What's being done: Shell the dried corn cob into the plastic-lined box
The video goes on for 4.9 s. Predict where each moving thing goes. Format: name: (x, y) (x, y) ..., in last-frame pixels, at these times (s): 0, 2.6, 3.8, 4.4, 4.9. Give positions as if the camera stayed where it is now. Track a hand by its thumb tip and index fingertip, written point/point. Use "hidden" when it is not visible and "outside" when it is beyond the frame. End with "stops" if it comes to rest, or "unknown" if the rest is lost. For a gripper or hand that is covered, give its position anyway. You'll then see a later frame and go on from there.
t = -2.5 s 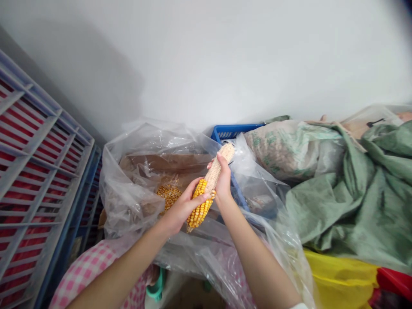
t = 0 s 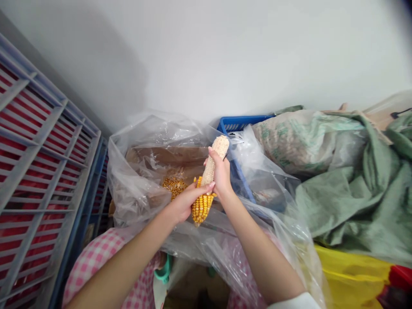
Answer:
partly shelled dried corn cob: (209, 179) (235, 171) (226, 163) (223, 175) (220, 179)
clear plastic liner bag: (191, 198) hidden (187, 209) (182, 214) (182, 214)
right hand: (212, 149)/(210, 158) (253, 140)/(246, 149) (226, 143)/(224, 150) (227, 148)/(223, 156) (229, 148)/(223, 155)

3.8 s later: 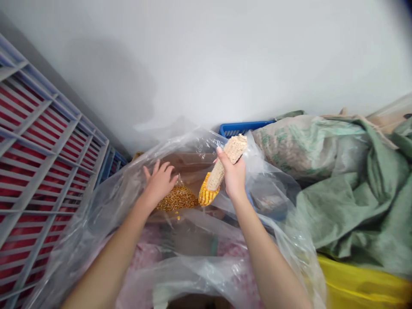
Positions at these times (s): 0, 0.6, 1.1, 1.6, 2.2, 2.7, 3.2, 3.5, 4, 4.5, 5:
partly shelled dried corn cob: (220, 170) (216, 182) (215, 185) (206, 190) (203, 195) (207, 190) (193, 178) (193, 176) (190, 177) (186, 174) (193, 175)
left hand: (177, 176)/(176, 171) (176, 169)/(179, 166) (207, 187)/(215, 191) (200, 186)/(211, 191) (198, 189)/(207, 199) (199, 185)/(212, 192) (186, 174)/(197, 176) (184, 175)/(192, 172) (180, 175)/(191, 174) (172, 169)/(185, 171) (178, 171)/(188, 168)
right hand: (219, 151)/(219, 157) (220, 156)/(217, 163) (222, 155)/(218, 162) (213, 158)/(210, 166) (210, 165)/(207, 173) unknown

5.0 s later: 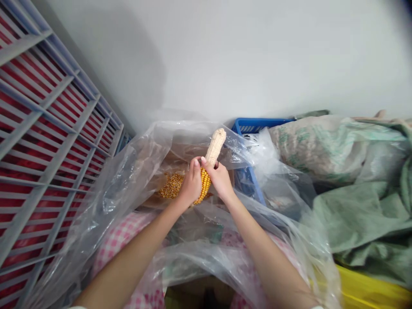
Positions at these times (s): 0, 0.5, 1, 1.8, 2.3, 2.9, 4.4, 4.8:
partly shelled dried corn cob: (209, 166) (207, 165) (206, 163) (209, 162) (204, 163) (200, 163) stops
left hand: (195, 160)/(203, 158) (198, 163)/(195, 152) (191, 159)/(191, 151) (198, 164)/(196, 153) (186, 157)/(192, 151) (182, 155)/(191, 151) (187, 156)/(202, 159) (188, 157)/(202, 162)

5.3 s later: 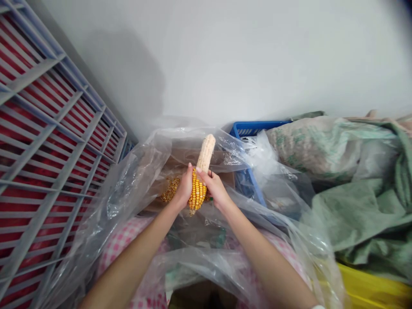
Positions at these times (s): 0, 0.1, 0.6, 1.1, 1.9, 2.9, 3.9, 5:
partly shelled dried corn cob: (202, 172) (204, 173) (218, 184) (220, 181) (217, 179) (224, 177) (221, 177) (218, 180)
left hand: (193, 164)/(204, 168) (194, 163)/(205, 167) (216, 178)/(223, 172) (217, 185)/(222, 187) (213, 179)/(219, 186) (215, 183)/(223, 184) (215, 182)/(221, 184) (213, 178)/(218, 186)
right hand: (197, 171)/(195, 172) (201, 167)/(197, 172) (219, 153)/(217, 156) (222, 152)/(220, 156) (216, 155)/(217, 157) (229, 151)/(220, 155) (229, 153)/(221, 156) (228, 153)/(222, 159)

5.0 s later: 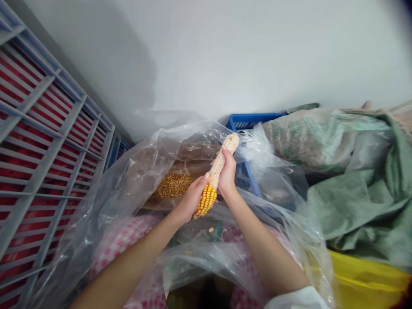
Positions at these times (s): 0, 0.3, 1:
left hand: (210, 174)/(215, 182) (210, 174)/(218, 176) (217, 181)/(218, 178)
right hand: (225, 147)/(219, 154) (228, 145)/(223, 147) (229, 146)/(225, 147)

